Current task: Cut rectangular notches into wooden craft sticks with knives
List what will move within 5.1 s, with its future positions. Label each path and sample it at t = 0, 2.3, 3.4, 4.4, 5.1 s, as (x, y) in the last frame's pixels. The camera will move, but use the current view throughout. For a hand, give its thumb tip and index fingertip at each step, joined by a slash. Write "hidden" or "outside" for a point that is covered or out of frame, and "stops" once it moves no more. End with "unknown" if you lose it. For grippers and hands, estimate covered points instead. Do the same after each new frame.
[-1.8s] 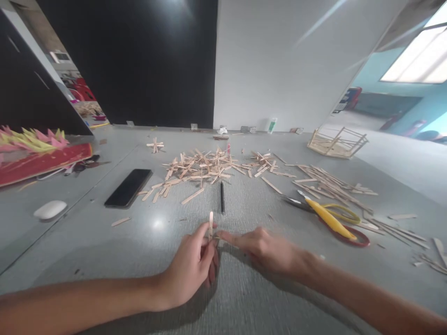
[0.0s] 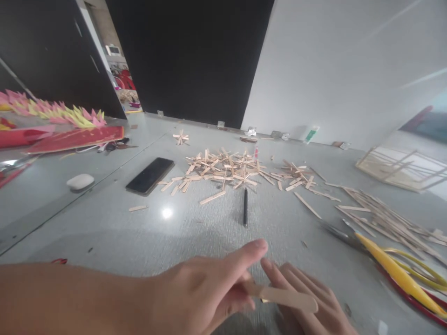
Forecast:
wooden craft stick: (274, 295) (244, 280) (243, 272) (244, 272) (242, 265)
yellow utility knife: (265, 301) (278, 271) (257, 279) (257, 279) (254, 272)
left hand: (242, 301)/(267, 246) (236, 268)/(225, 294) (237, 267)/(224, 279) (239, 264)/(227, 281) (236, 262)/(226, 281)
right hand: (289, 316)/(276, 265) (313, 286)/(276, 275) (285, 295)/(258, 274) (293, 302)/(263, 274) (291, 299)/(262, 268)

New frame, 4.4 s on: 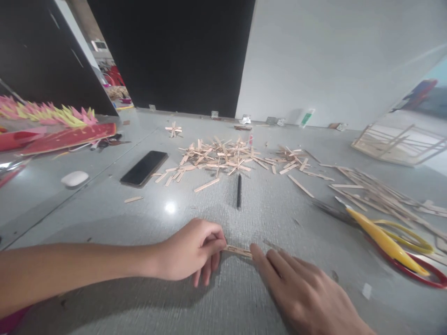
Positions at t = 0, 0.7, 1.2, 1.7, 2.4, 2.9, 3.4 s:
wooden craft stick: (236, 249) (235, 243) (236, 243) (234, 245) (234, 242) (237, 230) (235, 233)
yellow utility knife: (249, 255) (246, 248) (245, 249) (240, 247) (234, 244) (248, 249) hidden
left hand: (231, 242)/(220, 258) (229, 241)/(220, 259) (229, 242)/(220, 261) (230, 244)/(220, 263) (232, 242)/(221, 261) (227, 225)/(219, 253) (230, 231)/(217, 265)
right hand: (282, 272)/(254, 249) (280, 269)/(254, 244) (277, 271)/(253, 244) (271, 260)/(251, 242) (263, 264)/(243, 242) (250, 250)/(240, 262) unknown

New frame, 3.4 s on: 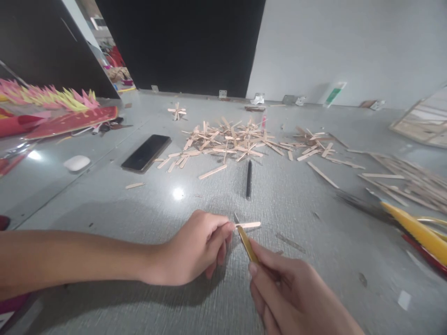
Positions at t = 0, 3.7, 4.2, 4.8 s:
wooden craft stick: (244, 225) (244, 229) (237, 217) (233, 215)
left hand: (237, 223)/(222, 259) (243, 249)/(210, 294) (227, 244)/(218, 275) (237, 221)/(225, 246)

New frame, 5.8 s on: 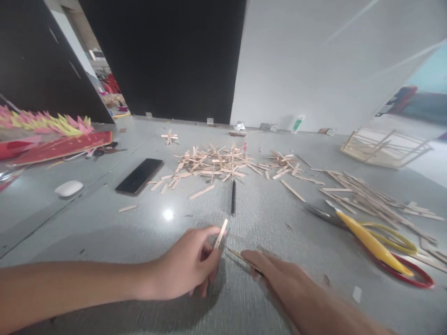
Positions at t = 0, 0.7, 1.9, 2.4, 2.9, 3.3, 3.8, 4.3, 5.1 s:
wooden craft stick: (219, 238) (229, 254) (224, 244) (222, 243) (222, 242) (222, 244) (225, 227) (243, 263) (237, 252)
yellow utility knife: (250, 264) (254, 279) (235, 260) hidden hidden hidden (231, 242) (250, 270) (251, 265)
left hand: (227, 249)/(229, 244) (233, 267)/(238, 255) (234, 254)/(231, 257) (231, 253)/(228, 255) (231, 252)/(225, 253) (232, 253)/(225, 254) (221, 243)/(229, 229) (236, 285)/(228, 289) (220, 250)/(223, 263)
right hand: (294, 299)/(244, 255) (277, 298)/(243, 267) (285, 302)/(239, 259) unknown

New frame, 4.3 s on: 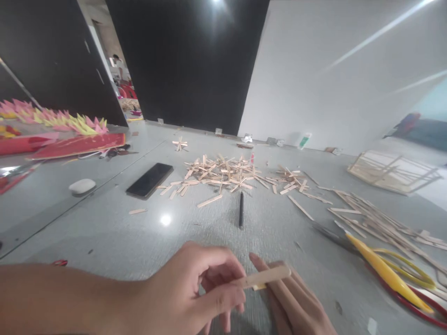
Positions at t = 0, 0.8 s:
wooden craft stick: (257, 278) (251, 267)
left hand: (252, 301)/(241, 305) (234, 263)/(236, 277)
right hand: (269, 290)/(251, 259) (278, 294)/(260, 259)

